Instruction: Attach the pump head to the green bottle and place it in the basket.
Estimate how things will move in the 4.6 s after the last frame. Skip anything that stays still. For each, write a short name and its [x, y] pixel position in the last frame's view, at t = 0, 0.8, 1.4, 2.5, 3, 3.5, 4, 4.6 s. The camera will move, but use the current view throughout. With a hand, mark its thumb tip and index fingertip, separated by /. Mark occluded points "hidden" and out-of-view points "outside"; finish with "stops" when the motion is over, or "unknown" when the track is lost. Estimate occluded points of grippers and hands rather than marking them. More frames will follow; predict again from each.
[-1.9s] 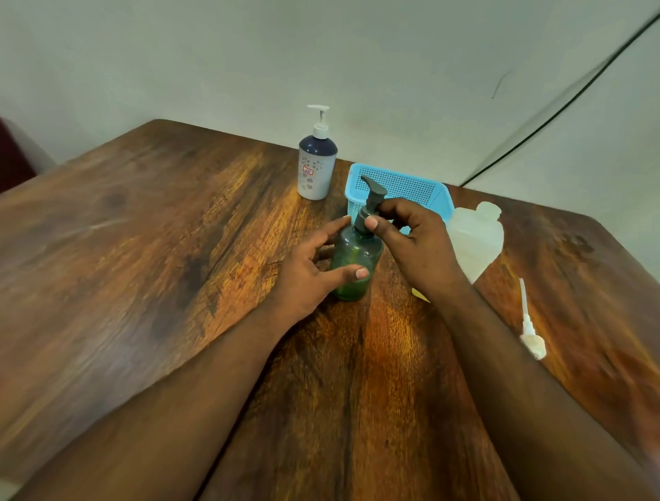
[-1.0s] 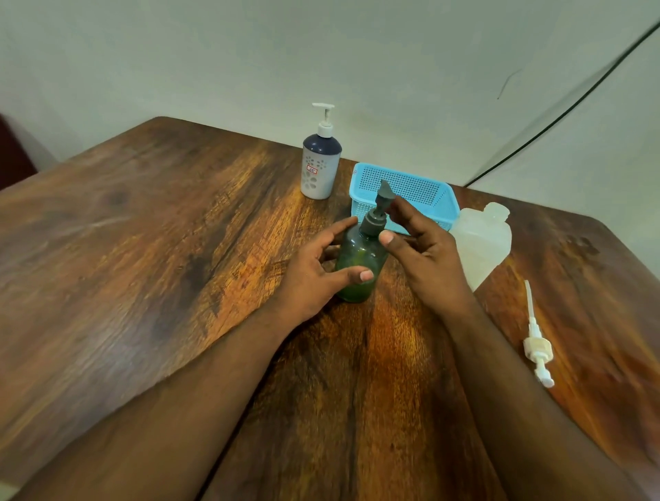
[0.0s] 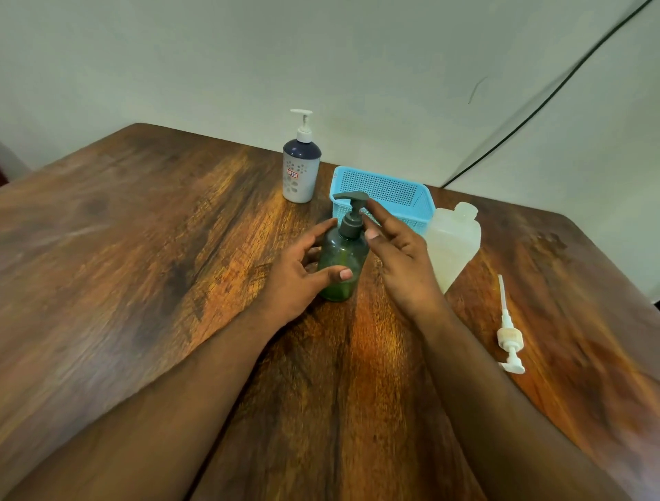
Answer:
green translucent bottle: [341, 263] [342, 262] [345, 267] [437, 146] [419, 198] [413, 199] [410, 196] [409, 195]
dark green pump head: [356, 208] [354, 202] [364, 209] [478, 82] [440, 158] [426, 158] stops
left hand: [349, 273]/[334, 218] [352, 271]/[334, 215] [357, 283]/[339, 226] [383, 225]/[390, 192] [377, 235]/[378, 215] [377, 235]/[380, 209] [368, 236]/[373, 207] [340, 207]/[340, 143]
right hand: [371, 233]/[366, 203] [342, 226]/[356, 216] [346, 229]/[353, 206] [455, 111]/[461, 96] [429, 177]/[432, 167] [417, 185]/[425, 161] [409, 189]/[416, 163] [389, 153]/[386, 107]

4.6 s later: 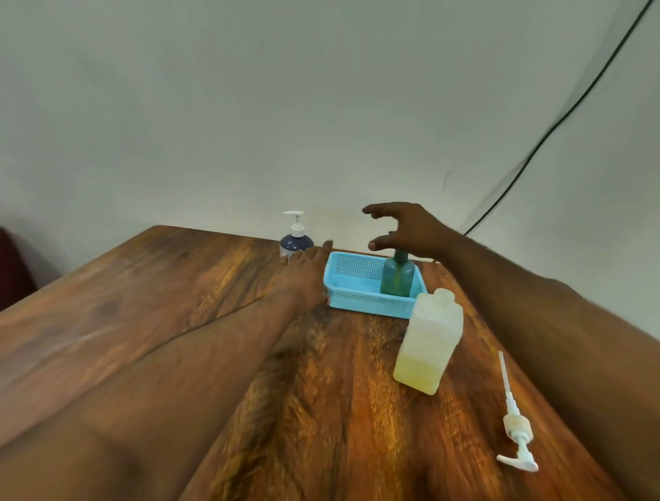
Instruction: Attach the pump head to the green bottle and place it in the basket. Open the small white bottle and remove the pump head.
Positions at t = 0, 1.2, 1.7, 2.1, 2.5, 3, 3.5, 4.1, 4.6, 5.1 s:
small white bottle with navy top: [295, 251] [289, 284] [337, 360] [334, 358] [334, 357] [332, 356] stops
white pump head: [297, 223] [300, 239] [351, 305] [344, 306] [342, 307] stops
left hand: [332, 294]/[328, 238] [300, 319]/[262, 266] [351, 380]/[328, 316] [341, 385]/[324, 316] [337, 386]/[324, 318] [336, 385]/[323, 318] [333, 384]/[322, 317] stops
right hand: [369, 247]/[364, 209] [278, 280]/[295, 252] [340, 326]/[356, 307] [336, 322]/[340, 308] [345, 322]/[339, 309] [336, 315]/[339, 299] [328, 321]/[358, 283] [334, 320]/[357, 302] [328, 321]/[352, 289] [331, 318]/[349, 284]

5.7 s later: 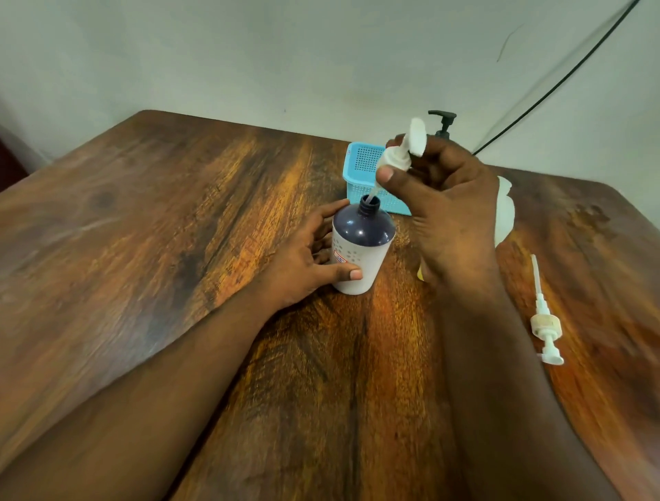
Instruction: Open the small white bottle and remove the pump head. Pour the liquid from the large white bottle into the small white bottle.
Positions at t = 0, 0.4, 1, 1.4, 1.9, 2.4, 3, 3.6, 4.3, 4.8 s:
white pump head: [399, 155] [462, 162] [403, 289] stops
large translucent white bottle: [503, 215] [503, 215] [503, 215] [503, 215] [503, 215] [487, 238] [438, 206] [413, 192] stops
left hand: [355, 278]/[345, 209] [357, 277]/[347, 208] [359, 278]/[348, 206] [359, 277]/[348, 204] [361, 273]/[350, 203] [360, 272]/[351, 204] [356, 267]/[347, 195] [360, 270]/[352, 198] [354, 243]/[350, 205] [351, 239]/[350, 199]
right hand: [384, 171]/[401, 140] [441, 182]/[470, 141] [410, 288]/[395, 275] [409, 309]/[389, 291] [474, 270]/[490, 266] [455, 251]/[478, 218] [427, 232]/[435, 157] [427, 224]/[416, 146] [431, 224]/[421, 148] [435, 227]/[421, 150]

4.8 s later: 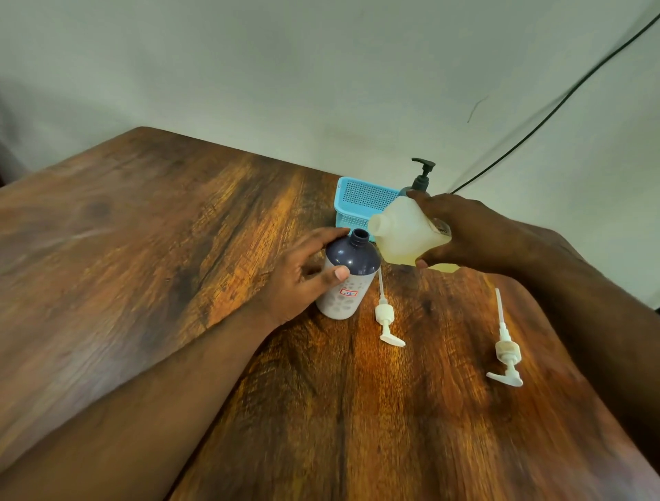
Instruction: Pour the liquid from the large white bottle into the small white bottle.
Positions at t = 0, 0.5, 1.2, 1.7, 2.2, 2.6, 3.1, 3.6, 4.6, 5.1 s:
right hand: [417, 258]/[408, 192] [415, 257]/[402, 185] [423, 250]/[402, 175] [424, 252]/[401, 175] [426, 252]/[404, 177] [426, 252]/[404, 177] [427, 251]/[405, 176] [428, 253]/[405, 178] stops

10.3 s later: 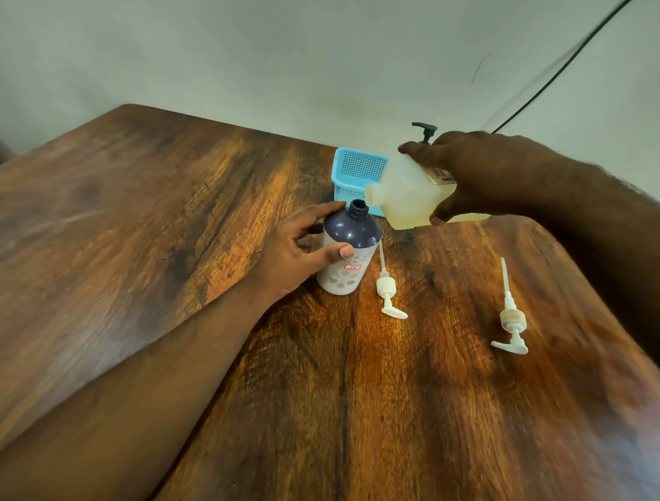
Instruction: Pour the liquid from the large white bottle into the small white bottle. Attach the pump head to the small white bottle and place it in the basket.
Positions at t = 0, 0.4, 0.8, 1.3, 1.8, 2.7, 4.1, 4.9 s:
white pump head: [386, 287] [386, 287] [386, 287] [386, 287] [386, 287] [384, 286] [400, 171] [362, 204]
large translucent white bottle: [415, 191] [415, 189] [414, 195] [418, 213] [440, 230] stops
right hand: [434, 222]/[398, 144] [437, 222]/[397, 140] [434, 225]/[405, 144] [419, 241]/[419, 163] [421, 242]/[443, 213] [376, 283]/[386, 260] [386, 175]/[375, 150] [337, 205]/[335, 177]

